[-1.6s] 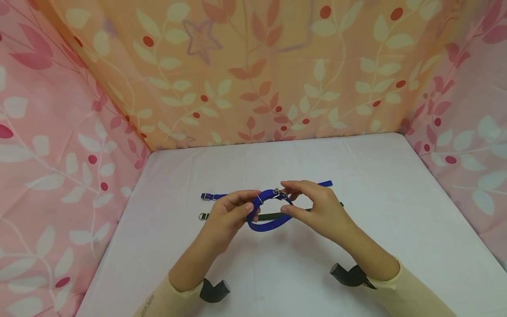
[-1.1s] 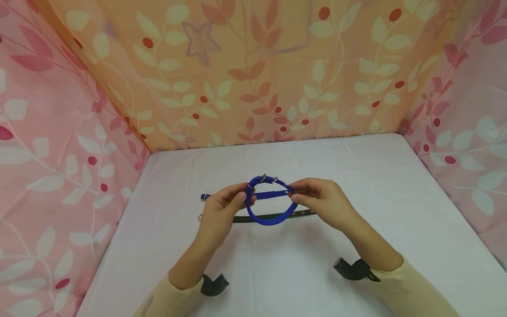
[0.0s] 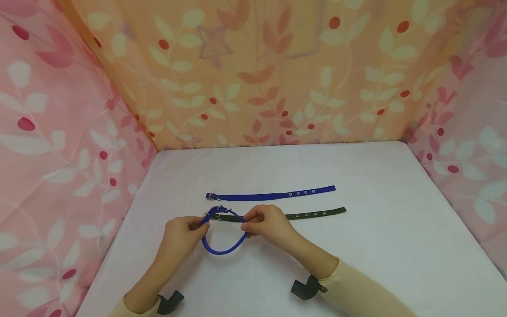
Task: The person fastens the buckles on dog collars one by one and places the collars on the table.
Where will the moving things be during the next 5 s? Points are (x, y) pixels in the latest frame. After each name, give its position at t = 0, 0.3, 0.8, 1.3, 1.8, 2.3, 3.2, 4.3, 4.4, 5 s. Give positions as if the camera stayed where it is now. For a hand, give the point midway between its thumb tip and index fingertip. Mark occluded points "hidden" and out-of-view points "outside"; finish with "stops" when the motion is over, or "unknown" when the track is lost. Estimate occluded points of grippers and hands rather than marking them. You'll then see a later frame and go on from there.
buckled blue dog collar: (224, 230) (209, 243) (206, 243) (206, 244) stops
dark green dog collar: (287, 217) (287, 217) (287, 217) (287, 217) (287, 217) (287, 217) (287, 217) (274, 221) stops
left hand: (206, 225) (192, 237) (190, 239) (190, 240) (192, 228) (212, 215) (214, 215) (212, 219) stops
right hand: (241, 226) (224, 239) (221, 237) (220, 239) (238, 225) (286, 208) (337, 207) (340, 216) (340, 216) (341, 212)

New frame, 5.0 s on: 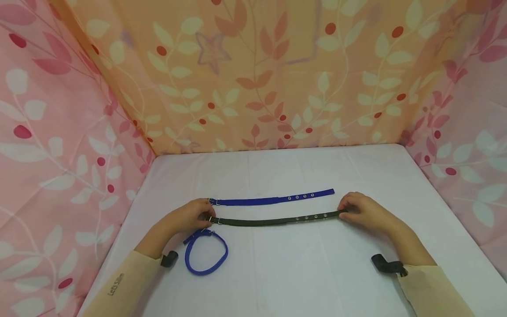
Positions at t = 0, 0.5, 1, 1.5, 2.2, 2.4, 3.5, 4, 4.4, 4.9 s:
dark green dog collar: (273, 222) (272, 222) (272, 211) (266, 202) (265, 190) (261, 189) (273, 214) hidden hidden hidden
left hand: (211, 224) (210, 218) (206, 212) (199, 202) (198, 188) (191, 179) (213, 181) (239, 201) (256, 212) (269, 224)
right hand: (340, 215) (339, 212) (343, 201) (345, 189) (348, 172) (352, 162) (338, 170) (306, 198) (294, 211) (280, 224)

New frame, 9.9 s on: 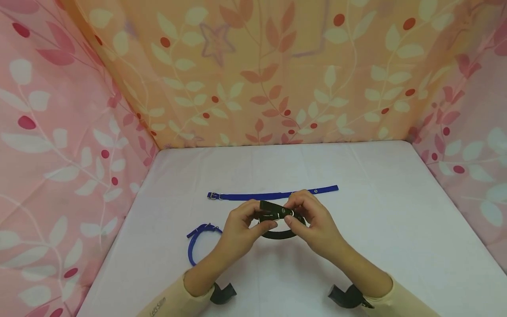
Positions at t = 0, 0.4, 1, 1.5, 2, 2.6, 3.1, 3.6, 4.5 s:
dark green dog collar: (280, 222) (277, 222) (281, 225) (281, 228) (276, 234) (278, 235) (278, 235) (272, 231) (273, 236)
left hand: (276, 219) (277, 221) (276, 219) (277, 222) (276, 224) (282, 229) (285, 234) (278, 226) (283, 234)
right hand: (284, 216) (282, 219) (281, 212) (284, 216) (286, 221) (295, 233) (294, 237) (284, 223) (280, 223)

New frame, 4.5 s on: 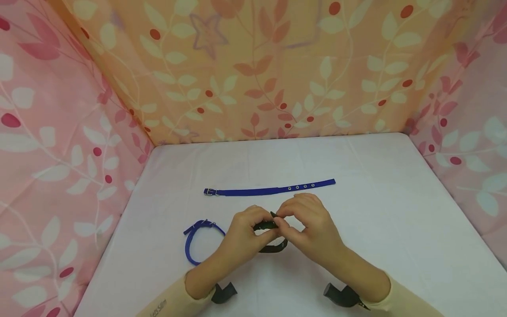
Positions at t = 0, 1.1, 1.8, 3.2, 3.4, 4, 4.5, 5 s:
dark green dog collar: (269, 232) (274, 221) (273, 225) (268, 220) (268, 222) (267, 227) (269, 227) (270, 221)
left hand: (280, 230) (265, 210) (265, 210) (270, 216) (269, 219) (270, 222) (262, 211) (266, 218)

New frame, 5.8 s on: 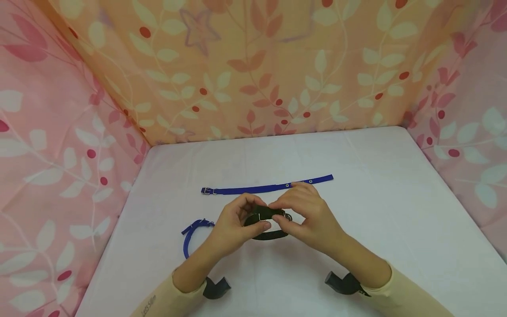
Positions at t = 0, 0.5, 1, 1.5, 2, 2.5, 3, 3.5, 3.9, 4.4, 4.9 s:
left hand: (266, 217) (268, 221) (268, 223) (271, 225) (272, 226) (270, 224) (267, 220) (265, 218) (262, 210) (261, 210) (252, 204)
right hand: (271, 215) (274, 216) (278, 219) (275, 221) (276, 225) (280, 223) (275, 221) (272, 218) (270, 217) (275, 210) (278, 215)

